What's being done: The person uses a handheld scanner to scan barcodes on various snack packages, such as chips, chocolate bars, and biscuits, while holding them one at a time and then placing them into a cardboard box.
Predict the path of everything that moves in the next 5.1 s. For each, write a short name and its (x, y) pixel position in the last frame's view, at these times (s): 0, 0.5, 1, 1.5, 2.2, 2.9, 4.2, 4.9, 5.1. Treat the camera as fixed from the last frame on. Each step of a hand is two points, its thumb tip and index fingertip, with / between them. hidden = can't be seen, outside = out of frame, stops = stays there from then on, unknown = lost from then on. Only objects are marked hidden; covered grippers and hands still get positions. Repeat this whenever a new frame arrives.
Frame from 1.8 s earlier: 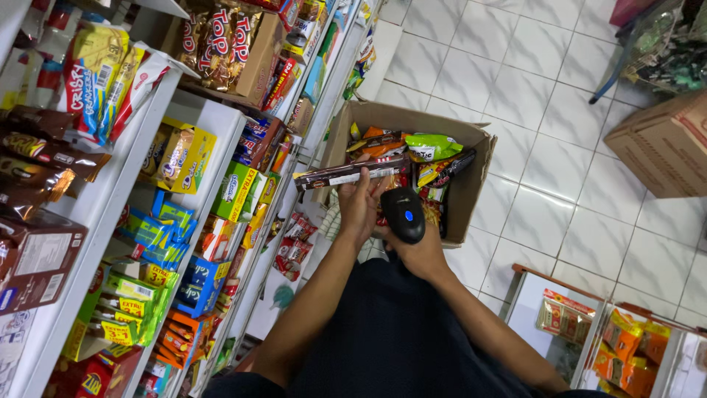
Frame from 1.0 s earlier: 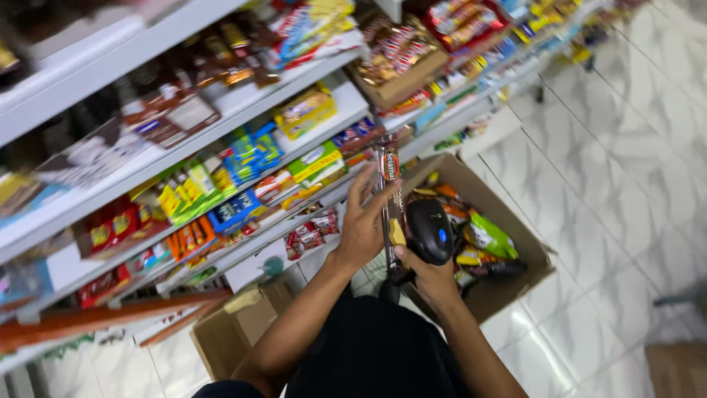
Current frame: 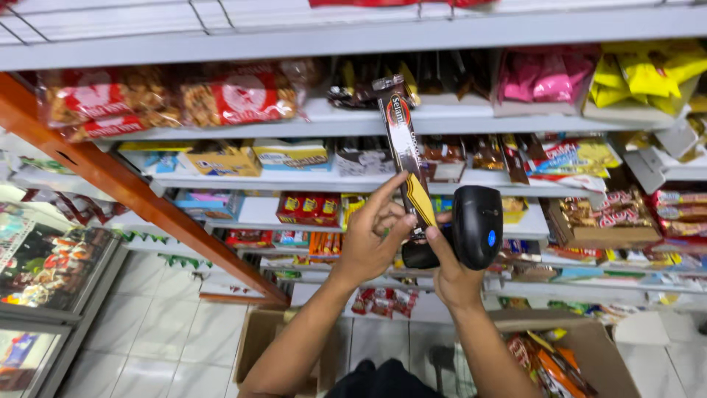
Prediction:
black handheld barcode scanner: (476, 226) (468, 148) (456, 135) (483, 167) outside (582, 379) (496, 300) (355, 332) (367, 303)
long brown Selamat wafer bar: (405, 155) (387, 115) (384, 99) (384, 99) hidden hidden hidden hidden hidden
brown chocolate wafer bar: hidden hidden hidden hidden hidden hidden (439, 325) (312, 298) (296, 302)
left hand: (412, 222)/(404, 177) (404, 187)/(400, 166) (393, 138)/(390, 128) (435, 167)/(436, 151) (521, 381)/(528, 370) (532, 387)/(542, 369) (441, 336)/(444, 334) (313, 319)/(320, 310) (300, 312)/(303, 297)
right hand: (432, 232)/(449, 215) (423, 154)/(437, 140) (411, 141)/(425, 135) (441, 173)/(454, 151) (579, 397)/(583, 397) (559, 369)/(564, 369) (464, 310)/(475, 304) (352, 363)/(356, 342) (345, 332)/(358, 317)

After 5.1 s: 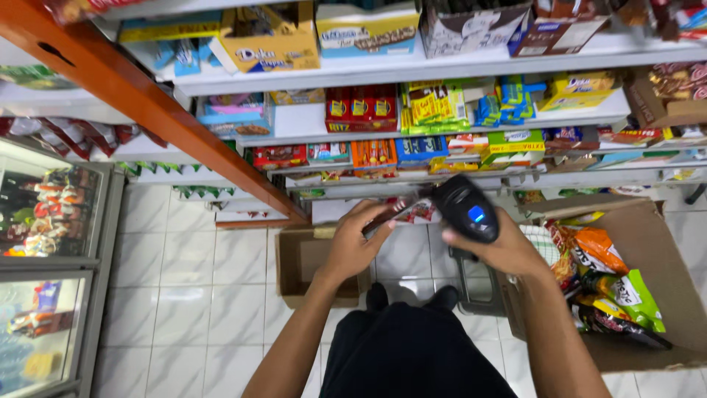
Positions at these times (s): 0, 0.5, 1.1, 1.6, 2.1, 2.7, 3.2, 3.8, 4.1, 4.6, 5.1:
black handheld barcode scanner: (466, 208) (532, 164) (631, 2) outside outside (599, 255) (585, 307) (559, 273) (572, 246) (570, 238) (572, 238)
brown chocolate wafer bar: (395, 212) (435, 127) outside outside outside hidden hidden hidden hidden hidden hidden
left hand: (393, 223)/(393, 207) (421, 133)/(455, 115) (503, 57)/(527, 28) outside (576, 4)/outside (571, 252)/(587, 243) (547, 277)/(542, 271) (574, 265)/(580, 252) (570, 243)/(581, 222) (569, 249)/(580, 224) (576, 248)/(578, 230)
right hand: (444, 240)/(451, 223) (471, 197)/(490, 148) (549, 31)/outside outside outside (575, 248)/(575, 248) (567, 302)/(564, 301) (543, 272)/(540, 266) (556, 241)/(570, 240) (558, 231)/(563, 227) (565, 229)/(560, 228)

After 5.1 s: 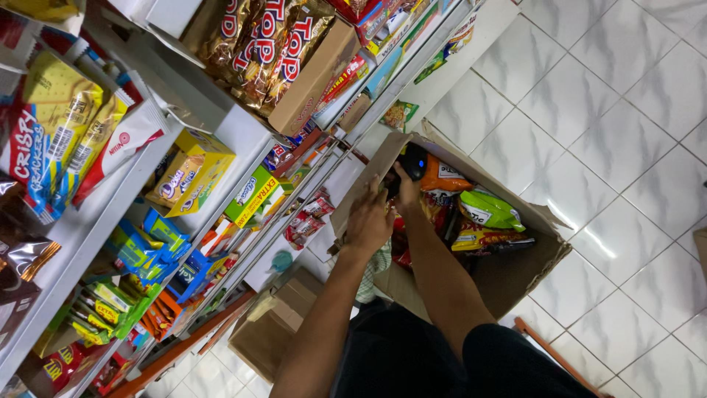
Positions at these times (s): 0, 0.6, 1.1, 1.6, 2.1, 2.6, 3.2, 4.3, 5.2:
black handheld barcode scanner: (413, 161) (416, 163) (429, 191) (425, 276) (351, 271) (242, 335) outside (315, 327) (286, 318)
long yellow snack bar: hidden (390, 167) (396, 189) (400, 228) (304, 329) (164, 386) outside (271, 285) (239, 292)
white and green checked cloth: (374, 269) (374, 269) (374, 269) (374, 269) (374, 269) (374, 269) (374, 269) (292, 326) (275, 336)
left hand: (393, 211)/(383, 188) (391, 208)/(383, 192) (386, 209)/(381, 194) (396, 242)/(396, 224) (319, 338)/(324, 310) (193, 369)/(190, 351) (187, 384)/(174, 368) (294, 309)/(296, 289) (271, 325)/(272, 305)
right hand: (397, 164)/(398, 159) (403, 164)/(403, 151) (408, 201)/(410, 190) (406, 302)/(408, 268) (321, 293)/(331, 273) (231, 356)/(237, 343) outside (302, 342)/(311, 321) (265, 333)/(275, 321)

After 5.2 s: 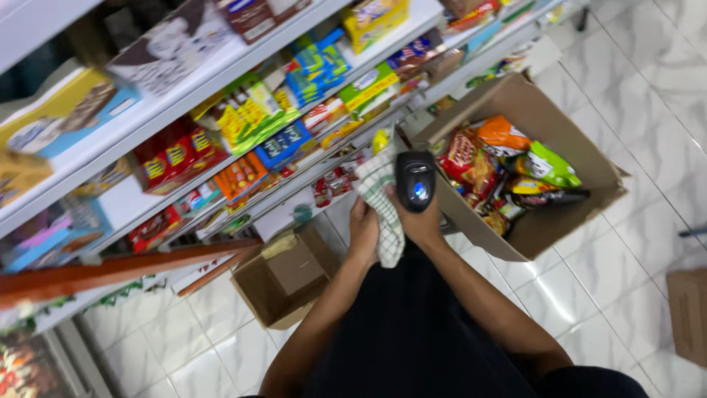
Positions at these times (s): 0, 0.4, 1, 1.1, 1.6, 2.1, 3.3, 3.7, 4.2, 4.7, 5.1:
black handheld barcode scanner: (415, 180) (469, 182) (491, 155) (490, 158) (469, 166) (462, 158) (450, 151) (610, 9) outside outside outside
long yellow snack bar: (380, 144) (394, 166) (408, 169) (412, 169) (420, 173) (392, 162) (349, 64) outside outside outside outside
white and green checked cloth: (382, 208) (418, 203) (458, 170) (460, 160) (442, 182) hidden (434, 191) stops
left hand: (381, 197)/(382, 182) (389, 181)/(396, 173) (401, 175)/(411, 170) (406, 176)/(414, 169) (413, 177)/(422, 175) (394, 175)/(399, 157) (360, 132)/(326, 76) outside outside outside outside
right hand: (389, 191)/(397, 185) (442, 190)/(455, 183) (478, 166)/(488, 150) (478, 167)/(487, 152) (461, 180)/(471, 162) (429, 180)/(438, 160) (380, 165)/(391, 126) outside outside outside outside

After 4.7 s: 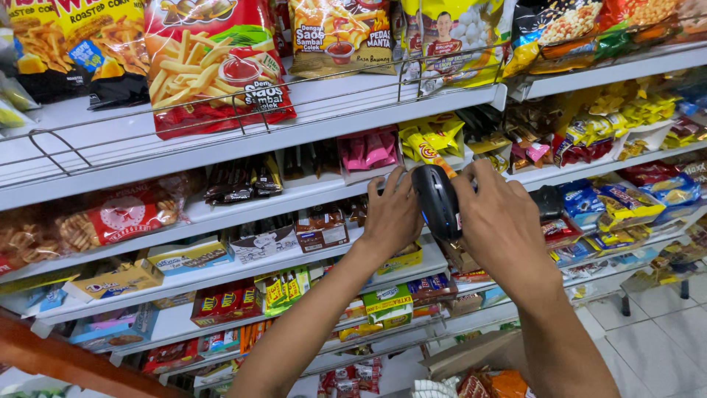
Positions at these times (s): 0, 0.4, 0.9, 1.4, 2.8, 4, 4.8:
black handheld barcode scanner: (436, 201) (425, 189) (424, 205) (469, 234) outside (434, 386) outside
long yellow snack bar: (428, 155) (426, 144) (423, 145) (443, 155) hidden hidden hidden
white and green checked cloth: (435, 389) (435, 389) (435, 389) (435, 389) (435, 389) outside (433, 385)
red and green snack bag: (473, 387) (473, 387) (473, 387) (473, 387) (483, 384) (358, 382) (388, 365)
left hand: (418, 213)/(423, 183) (418, 214)/(423, 187) (423, 222)/(426, 187) (446, 241)/(445, 228) outside (357, 392)/(345, 373) outside/(388, 372)
right hand: (468, 213)/(457, 184) (441, 186)/(444, 164) (422, 188)/(431, 166) (449, 233)/(459, 207) outside outside/(444, 384) outside/(432, 395)

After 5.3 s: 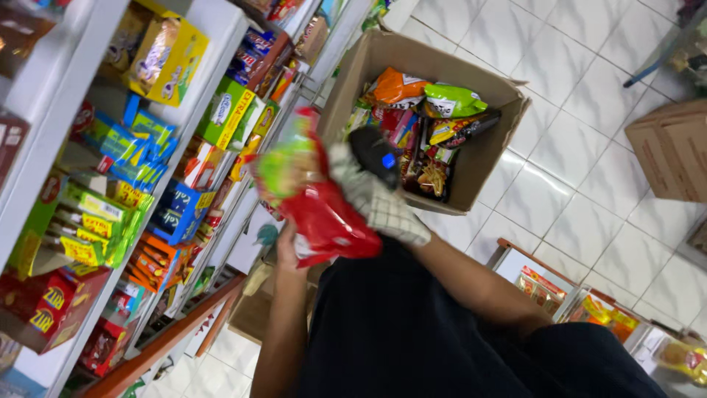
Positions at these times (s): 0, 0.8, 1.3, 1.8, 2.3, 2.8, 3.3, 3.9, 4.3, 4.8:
black handheld barcode scanner: (374, 156) (354, 178) (355, 150) (364, 143) (303, 214) (268, 308) (264, 342) (251, 294) (235, 309) (253, 346)
white and green checked cloth: (378, 205) (339, 205) (353, 191) (335, 202) stops
red and green snack bag: (313, 197) (250, 187) (293, 184) (273, 172) (224, 222) (194, 266) (200, 288) (201, 301) (181, 310) (175, 318)
left hand: (292, 217)/(304, 201) (252, 211)/(253, 198) (289, 207)/(276, 196) (289, 228)/(224, 197) (268, 272)/(219, 235) (245, 304)/(192, 280) (244, 330)/(195, 306) (232, 340)/(191, 321) (228, 347)/(178, 328) (226, 348)/(176, 332)
right hand: (354, 196)/(348, 187) (354, 191)/(352, 164) (359, 169)/(358, 146) (338, 171)/(342, 151) (297, 243)/(304, 225) (275, 338)/(287, 325) (271, 373)/(286, 360) (241, 314)/(241, 300) (231, 331)/(228, 317) (260, 375)/(270, 358)

